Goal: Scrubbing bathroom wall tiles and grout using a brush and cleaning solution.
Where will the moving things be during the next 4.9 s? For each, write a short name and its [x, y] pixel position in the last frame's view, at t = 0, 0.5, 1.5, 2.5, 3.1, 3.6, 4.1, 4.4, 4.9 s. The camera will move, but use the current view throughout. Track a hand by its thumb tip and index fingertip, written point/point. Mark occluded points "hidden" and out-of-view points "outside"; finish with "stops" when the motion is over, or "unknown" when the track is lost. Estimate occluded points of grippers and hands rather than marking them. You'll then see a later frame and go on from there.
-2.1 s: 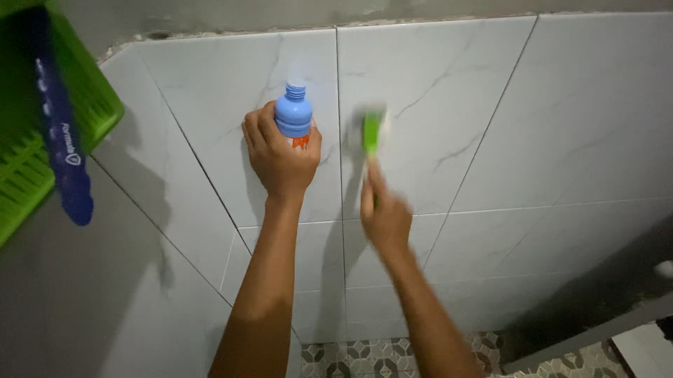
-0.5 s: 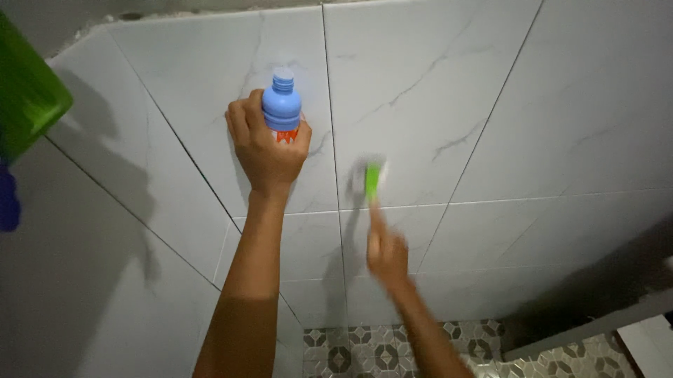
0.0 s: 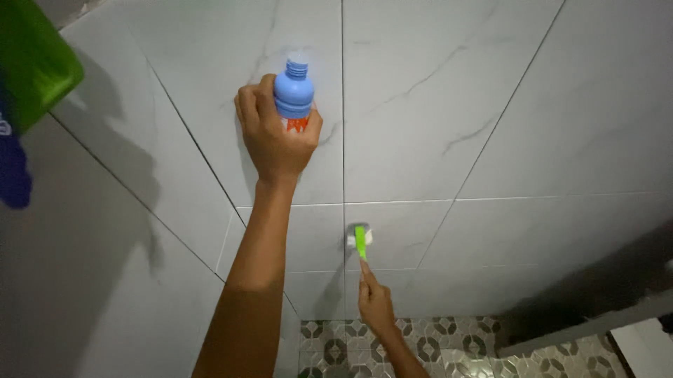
blue cleaning solution bottle: [294, 111] [295, 116] [299, 117] [296, 118] [312, 116] [309, 115] [302, 174] [308, 184] [307, 181]
green scrub brush: [362, 249] [381, 190] [399, 142] [396, 199] [418, 129] [417, 176] [396, 238] [461, 108] [404, 183]
left hand: [309, 106]/[277, 76] [309, 110]/[277, 82] [315, 109]/[281, 86] [313, 111]/[279, 85] [325, 112]/[297, 85] [326, 110]/[292, 84] [324, 167]/[292, 141] [331, 181]/[303, 151] [329, 182]/[311, 155]
right hand: [362, 280]/[363, 259] [376, 222]/[381, 199] [390, 184]/[398, 157] [392, 227]/[393, 216] [409, 166]/[419, 139] [409, 209]/[415, 190] [393, 266]/[399, 246] [444, 157]/[457, 127] [405, 220]/[410, 194]

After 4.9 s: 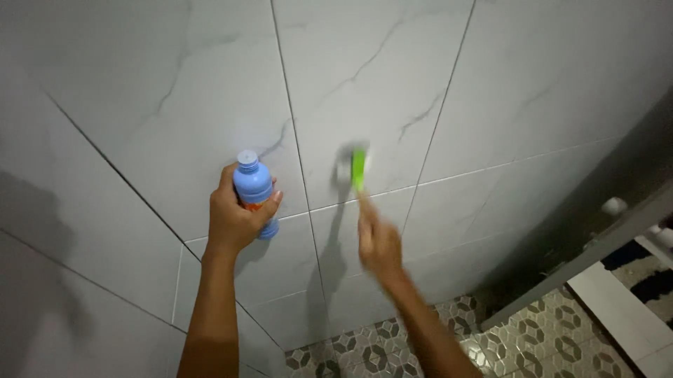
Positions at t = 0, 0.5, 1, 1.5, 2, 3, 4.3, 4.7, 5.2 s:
green scrub brush: [359, 180] [353, 253] [334, 174] [320, 105] [338, 247] [319, 121] [317, 136] [325, 235] [316, 121]
left hand: [280, 194]/[256, 169] [279, 199]/[255, 169] [279, 203]/[255, 173] [282, 201]/[259, 170] [279, 200]/[253, 171] [280, 194]/[239, 156] [285, 204]/[259, 180] [284, 205]/[260, 180] [281, 201]/[259, 188]
right hand: [365, 216]/[366, 189] [363, 275]/[363, 253] [347, 210]/[344, 189] [328, 170]/[334, 129] [349, 281]/[347, 257] [325, 178]/[330, 142] [317, 182]/[320, 148] [327, 268]/[330, 241] [322, 172]/[326, 137]

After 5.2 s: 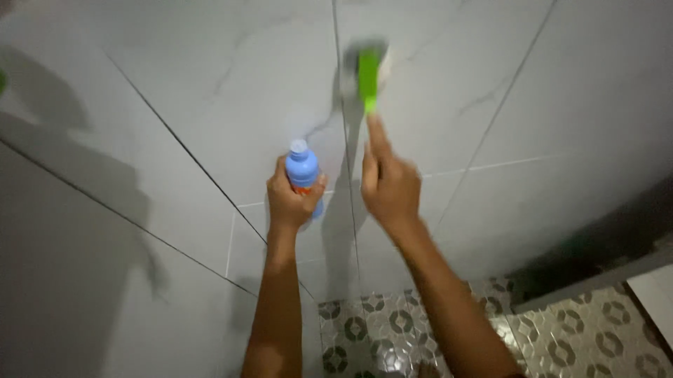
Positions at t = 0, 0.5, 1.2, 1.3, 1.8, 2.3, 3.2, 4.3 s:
blue cleaning solution bottle: [305, 181] [302, 180] [306, 185] [302, 186] [302, 179] [316, 173] [317, 169] [316, 176]
green scrub brush: [369, 94] [364, 123] [410, 114] [420, 83] [410, 166] [418, 224] [479, 131] [441, 242]
left hand: [324, 176]/[303, 161] [322, 172]/[301, 159] [320, 172]/[305, 166] [316, 172]/[302, 166] [316, 169]/[305, 162] [330, 165]/[316, 151] [333, 161]/[318, 149] [331, 165]/[320, 159]
right hand: [370, 150]/[378, 112] [365, 171]/[373, 140] [403, 161]/[417, 128] [410, 138]/[424, 102] [407, 203]/[418, 178] [420, 253]/[426, 230] [470, 167]/[483, 143] [446, 236]/[452, 215]

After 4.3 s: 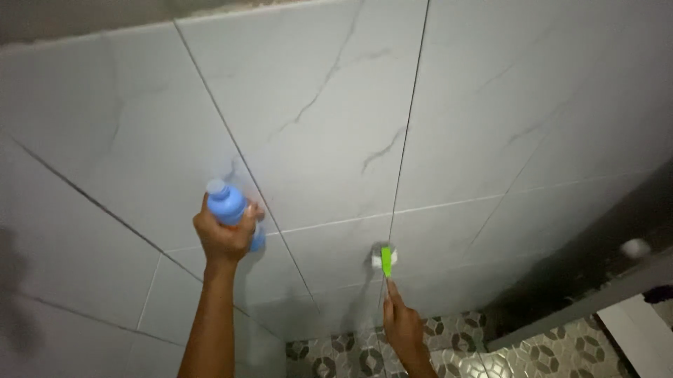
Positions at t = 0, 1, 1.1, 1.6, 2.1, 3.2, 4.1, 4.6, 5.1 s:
green scrub brush: [387, 270] [409, 122] [404, 124] [391, 182] [366, 254] [411, 148] [384, 257] [387, 214] [410, 129]
right hand: [392, 263]/[398, 241] [402, 167]/[413, 135] [395, 172]/[408, 141] [389, 218]/[396, 194] [369, 285]/[373, 262] [403, 187]/[417, 160] [384, 283]/[389, 262] [384, 243]/[387, 222] [403, 171]/[413, 141]

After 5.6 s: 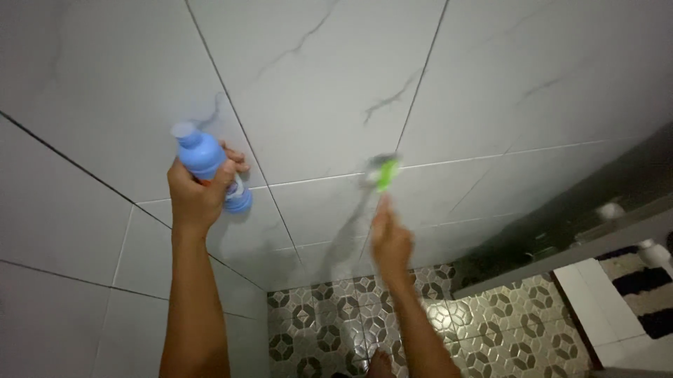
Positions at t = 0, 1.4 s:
blue cleaning solution bottle: [212, 168] [171, 183]
green scrub brush: [384, 183] [346, 192]
left hand: [230, 160]/[222, 149] [189, 180]/[186, 157]
right hand: [381, 210]/[391, 188] [333, 223]/[339, 204]

